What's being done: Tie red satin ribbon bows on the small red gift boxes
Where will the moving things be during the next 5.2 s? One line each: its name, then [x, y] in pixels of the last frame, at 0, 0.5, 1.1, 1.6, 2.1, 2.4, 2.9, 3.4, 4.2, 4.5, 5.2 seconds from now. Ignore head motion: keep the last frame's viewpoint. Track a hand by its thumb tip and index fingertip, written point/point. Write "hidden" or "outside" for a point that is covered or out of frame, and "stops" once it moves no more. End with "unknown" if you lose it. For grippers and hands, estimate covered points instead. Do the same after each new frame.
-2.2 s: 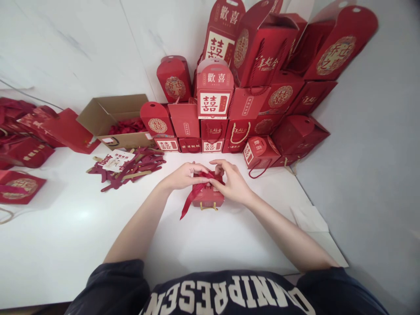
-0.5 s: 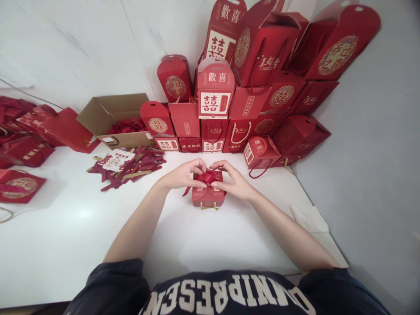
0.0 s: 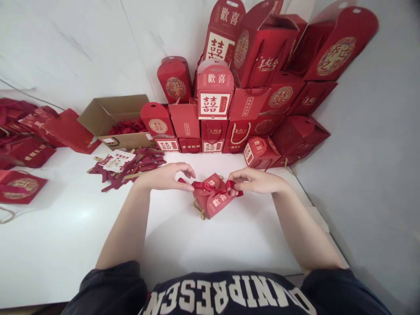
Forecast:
small red gift box with gold handles: [213, 195] [211, 199] [209, 196] [208, 179] [206, 185] [207, 182] [206, 184] stops
red satin ribbon: [213, 190] [213, 193] [210, 186] [206, 174] [207, 176] [207, 175] [205, 176] [209, 173] [207, 175] stops
left hand: [193, 190]/[195, 179] [206, 193]/[196, 190] [205, 185]/[197, 188] [198, 175]/[191, 185] [200, 176]/[190, 183] [198, 176]/[191, 181] [201, 177]/[201, 180] [207, 171]/[207, 175] [206, 179]/[207, 177] [206, 182]/[210, 173] [206, 179]/[203, 175]
right hand: [232, 187]/[232, 193] [225, 208]/[233, 205] [222, 185]/[222, 180] [216, 172]/[220, 174] [217, 176]/[223, 180] [219, 175]/[228, 180] [219, 176]/[226, 181] [213, 180]/[222, 181] [225, 173]/[224, 177] [214, 179]/[201, 172] [212, 169]/[211, 172]

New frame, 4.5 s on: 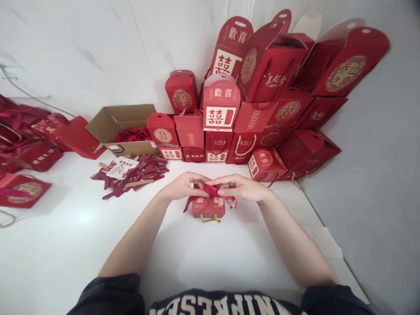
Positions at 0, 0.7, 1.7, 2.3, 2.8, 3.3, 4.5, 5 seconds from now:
left hand: [209, 196]/[214, 186] [210, 192]/[207, 187] [187, 199]/[186, 188] [199, 201]/[186, 202] [186, 205]/[184, 206] [206, 194]/[209, 193] [206, 194]/[204, 190] [205, 190]/[200, 189]
right hand: [219, 193]/[206, 185] [217, 182]/[216, 185] [243, 198]/[234, 191] [218, 201]/[224, 192] [222, 196]/[230, 199] [221, 196]/[229, 199] [207, 190]/[209, 183] [207, 194]/[208, 190]

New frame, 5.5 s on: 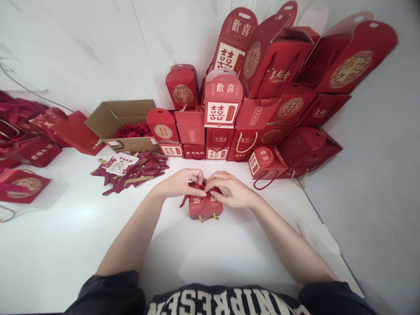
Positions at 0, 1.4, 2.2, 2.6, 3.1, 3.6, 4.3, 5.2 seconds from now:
left hand: [206, 194]/[200, 187] [204, 190]/[204, 193] [202, 188]/[196, 188] [201, 187]/[198, 190] [192, 189]/[190, 191] [190, 185]/[195, 182] [184, 187]/[196, 189] [191, 186]/[192, 189]
right hand: [213, 193]/[206, 195] [210, 191]/[212, 191] [211, 190]/[213, 190] [210, 190]/[214, 191] [220, 187]/[224, 189] [220, 184]/[217, 179] [217, 185]/[217, 186] [214, 184]/[214, 189]

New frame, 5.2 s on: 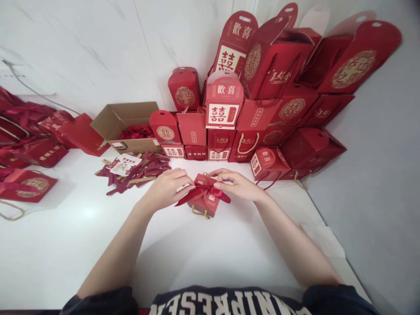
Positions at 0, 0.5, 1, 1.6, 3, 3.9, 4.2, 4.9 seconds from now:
left hand: [193, 187]/[193, 189] [200, 184]/[187, 193] [199, 181]/[186, 191] [197, 180]/[191, 191] [205, 193]/[189, 194] [206, 196]/[194, 195] [206, 196]/[193, 195] [204, 199]/[196, 195]
right hand: [215, 185]/[215, 190] [215, 183]/[214, 190] [215, 184]/[216, 191] [218, 180]/[216, 182] [220, 196]/[226, 203] [227, 175]/[228, 189] [224, 189]/[230, 196] [242, 201]/[241, 201]

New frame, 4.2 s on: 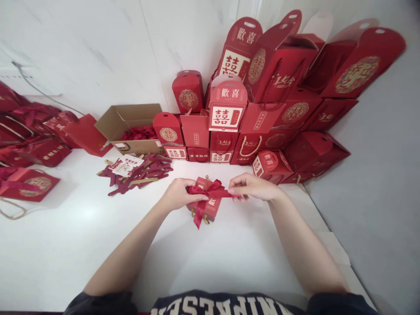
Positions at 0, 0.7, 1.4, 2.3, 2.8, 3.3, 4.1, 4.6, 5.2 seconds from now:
small red gift box with gold handles: [206, 199] [206, 200] [208, 204] [208, 204] [208, 205] [208, 204] [210, 204] [213, 204] [209, 201]
left hand: [208, 198]/[195, 197] [206, 201]/[199, 197] [206, 209]/[202, 200] [201, 191]/[189, 198] [202, 192]/[188, 200] [203, 189]/[187, 196] [207, 192]/[190, 197] [212, 207]/[201, 192] [201, 209]/[187, 219]
right hand: [227, 192]/[233, 198] [244, 204]/[243, 204] [217, 189]/[221, 197] [218, 189]/[221, 198] [224, 187]/[230, 192] [222, 199]/[236, 205] [236, 215]/[244, 214] [235, 183]/[228, 180] [222, 188]/[219, 195]

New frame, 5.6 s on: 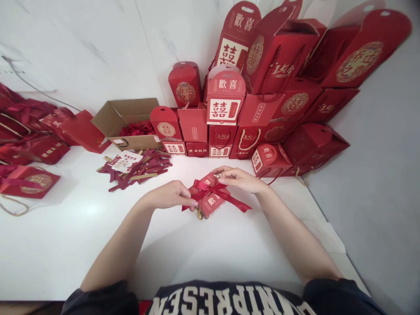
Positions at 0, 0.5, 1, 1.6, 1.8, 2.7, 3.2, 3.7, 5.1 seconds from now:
small red gift box with gold handles: [208, 194] [207, 196] [206, 190] [204, 195] [204, 195] [204, 196] [202, 197] [202, 198] [198, 198]
red satin ribbon: [211, 188] [210, 190] [210, 187] [206, 189] [206, 191] [206, 191] [204, 193] [202, 195] [199, 193]
left hand: [198, 204]/[195, 211] [196, 215]/[185, 219] [200, 191]/[199, 192] [202, 191]/[184, 192] [201, 192]/[183, 193] [203, 190]/[182, 195] [206, 191]/[183, 197] [203, 195]/[182, 199] [204, 216]/[186, 175]
right hand: [219, 180]/[218, 187] [219, 179]/[216, 182] [199, 220]/[198, 218] [220, 229]/[199, 222] [231, 230]/[207, 220] [227, 201]/[236, 207] [228, 217]/[226, 219] [212, 191]/[215, 193] [244, 177]/[235, 171]

